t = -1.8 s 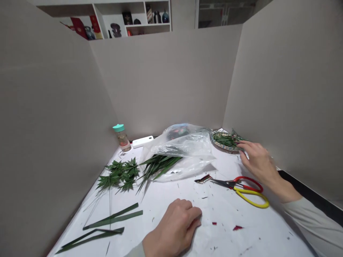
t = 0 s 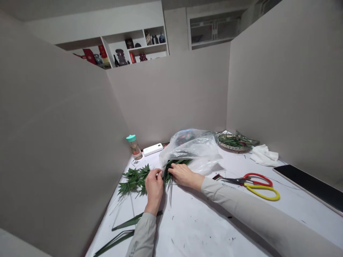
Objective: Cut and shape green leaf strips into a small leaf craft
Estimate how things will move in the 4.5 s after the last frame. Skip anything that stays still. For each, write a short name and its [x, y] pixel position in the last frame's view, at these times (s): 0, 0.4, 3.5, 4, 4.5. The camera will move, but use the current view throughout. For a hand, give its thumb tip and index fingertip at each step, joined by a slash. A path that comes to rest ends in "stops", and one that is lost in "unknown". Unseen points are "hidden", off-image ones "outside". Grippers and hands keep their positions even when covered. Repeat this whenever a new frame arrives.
bundle of long green leaves: [171, 168] [167, 165] [180, 166] stops
long broad green leaf: hidden hidden hidden [191, 194] [211, 193]
right hand: [170, 178]/[169, 172] [167, 171]/[166, 165] unknown

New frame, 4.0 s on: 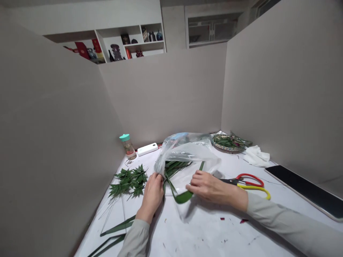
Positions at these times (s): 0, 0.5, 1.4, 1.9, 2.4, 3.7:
long broad green leaf: [185, 196] [200, 196] [187, 224] [199, 232] [196, 214] [161, 244]
left hand: [167, 182]/[165, 175] [174, 180]/[172, 179] [204, 234]/[198, 244] unknown
right hand: [190, 196]/[189, 191] [196, 248]/[189, 243] [202, 193]/[197, 194] [200, 215]/[205, 222] [221, 159]/[219, 163] [213, 185]/[213, 192]

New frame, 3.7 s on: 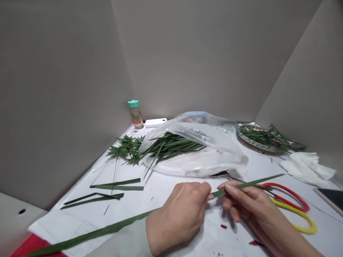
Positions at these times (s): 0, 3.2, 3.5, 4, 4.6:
translucent white plastic bag: [198, 139] [188, 136] [189, 136] [192, 134] [192, 134]
long broad green leaf: [142, 216] [125, 212] stops
thin thread-like leaf strip: hidden hidden [183, 148] outside [186, 248]
left hand: [206, 197]/[207, 207] [154, 147]/[150, 142] [155, 144]/[151, 139] [202, 172]/[205, 177] [211, 184]/[205, 192]
right hand: [224, 184]/[219, 190] [188, 130]/[187, 125] [192, 144]/[192, 142] [210, 233]/[197, 224] outside

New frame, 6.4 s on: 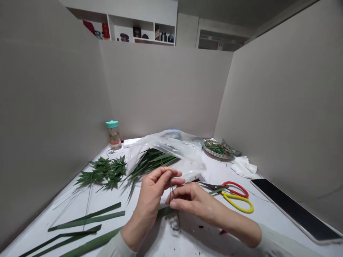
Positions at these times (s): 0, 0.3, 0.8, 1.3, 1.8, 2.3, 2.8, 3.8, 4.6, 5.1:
thin thread-like leaf strip: [174, 211] [170, 213] [177, 192] [186, 184] [184, 187] [184, 183] [187, 184] [187, 182] [219, 140] [223, 141]
left hand: [174, 168]/[176, 173] [172, 167]/[173, 170] [168, 169]/[164, 161] [186, 187]/[187, 197] [192, 188]/[190, 197] [180, 184]/[181, 193] [183, 189]/[187, 196] [186, 188]/[190, 197] [180, 203]/[185, 214] [180, 205]/[185, 217]
right hand: [169, 205]/[174, 213] [168, 201]/[170, 203] [178, 179]/[179, 187] [186, 169]/[186, 177] [185, 172]/[185, 179] [189, 168]/[188, 171] [188, 171]/[189, 175] [189, 172]/[188, 177] [215, 138]/[217, 135] [225, 143]/[224, 139]

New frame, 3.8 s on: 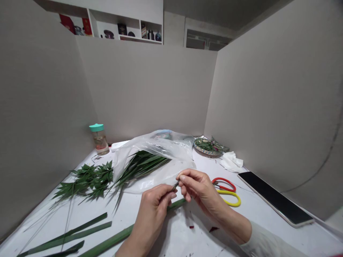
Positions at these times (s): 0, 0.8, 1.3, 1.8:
thin thread-like leaf strip: [176, 185] [208, 138] [212, 139] [207, 142]
left hand: [175, 191]/[179, 200] [171, 207]/[176, 218] [170, 209]/[176, 221] [179, 214]/[177, 216]
right hand: [177, 174]/[177, 179] [205, 136]/[206, 133] [214, 140]/[213, 136] [219, 122]/[219, 119]

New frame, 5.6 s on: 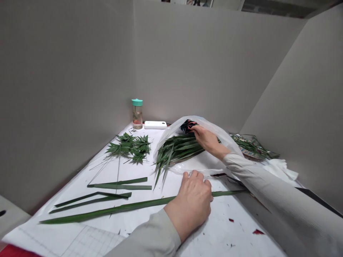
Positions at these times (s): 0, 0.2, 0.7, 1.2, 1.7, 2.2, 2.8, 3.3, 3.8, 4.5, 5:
translucent white plastic bag: [196, 143] [196, 143] [196, 143] [196, 143] [196, 143] [196, 143] [196, 143] [196, 143] [200, 139] [197, 135] [200, 135]
bundle of long green leaves: [178, 149] [178, 149] [178, 149] [178, 149] [178, 149] [178, 149] [178, 149] [178, 149] [166, 154] [167, 141] [169, 141]
long broad green leaf: [145, 204] [149, 198] [164, 196] stops
long green leaf with bent tip: hidden [184, 138] [187, 148] [187, 143] [184, 142] [156, 135] [162, 149] [153, 161] [159, 165] [161, 165] hidden
left hand: [211, 197]/[207, 191] [214, 194]/[209, 189] [198, 157]/[195, 154] [202, 145]/[202, 148] [192, 135]/[187, 137] [149, 118]/[153, 122] [154, 123]/[157, 122] [146, 120]/[151, 119] [159, 127]/[164, 126] [166, 135]/[169, 136] unknown

